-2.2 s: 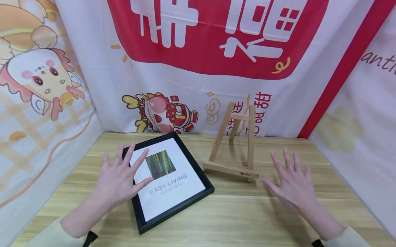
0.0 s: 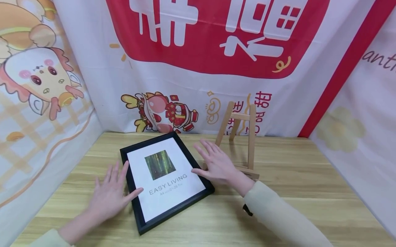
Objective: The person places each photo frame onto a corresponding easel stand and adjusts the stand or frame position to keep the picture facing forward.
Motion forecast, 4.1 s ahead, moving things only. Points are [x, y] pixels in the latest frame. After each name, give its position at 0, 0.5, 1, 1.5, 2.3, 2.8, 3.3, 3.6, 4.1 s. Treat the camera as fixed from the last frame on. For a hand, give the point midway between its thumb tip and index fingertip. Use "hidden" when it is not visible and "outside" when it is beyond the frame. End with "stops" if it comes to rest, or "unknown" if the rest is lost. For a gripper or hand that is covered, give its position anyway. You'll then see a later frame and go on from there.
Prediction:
black photo frame with EASY LIVING print: [166, 177] [166, 177] [166, 177] [160, 178] [149, 181] [144, 182] [144, 181] [145, 177] [147, 162]
left hand: [133, 173] [133, 177] [133, 185] [125, 185] [112, 187] [107, 187] [108, 187] [107, 184] [106, 172]
right hand: [190, 156] [179, 156] [179, 158] [181, 160] [176, 171] [172, 171] [174, 171] [175, 168] [180, 153]

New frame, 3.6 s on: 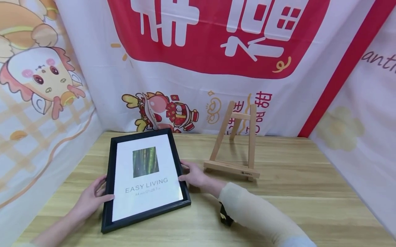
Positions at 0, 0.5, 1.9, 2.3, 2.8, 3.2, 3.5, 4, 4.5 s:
black photo frame with EASY LIVING print: [146, 176] [148, 161] [216, 113] [232, 110] [244, 115] [240, 118] stops
left hand: [108, 183] [107, 171] [174, 126] [191, 120] [203, 122] [202, 124] [202, 125] [201, 133] [200, 150]
right hand: [175, 168] [180, 153] [251, 129] [267, 129] [276, 134] [272, 136] [271, 136] [270, 144] [263, 162]

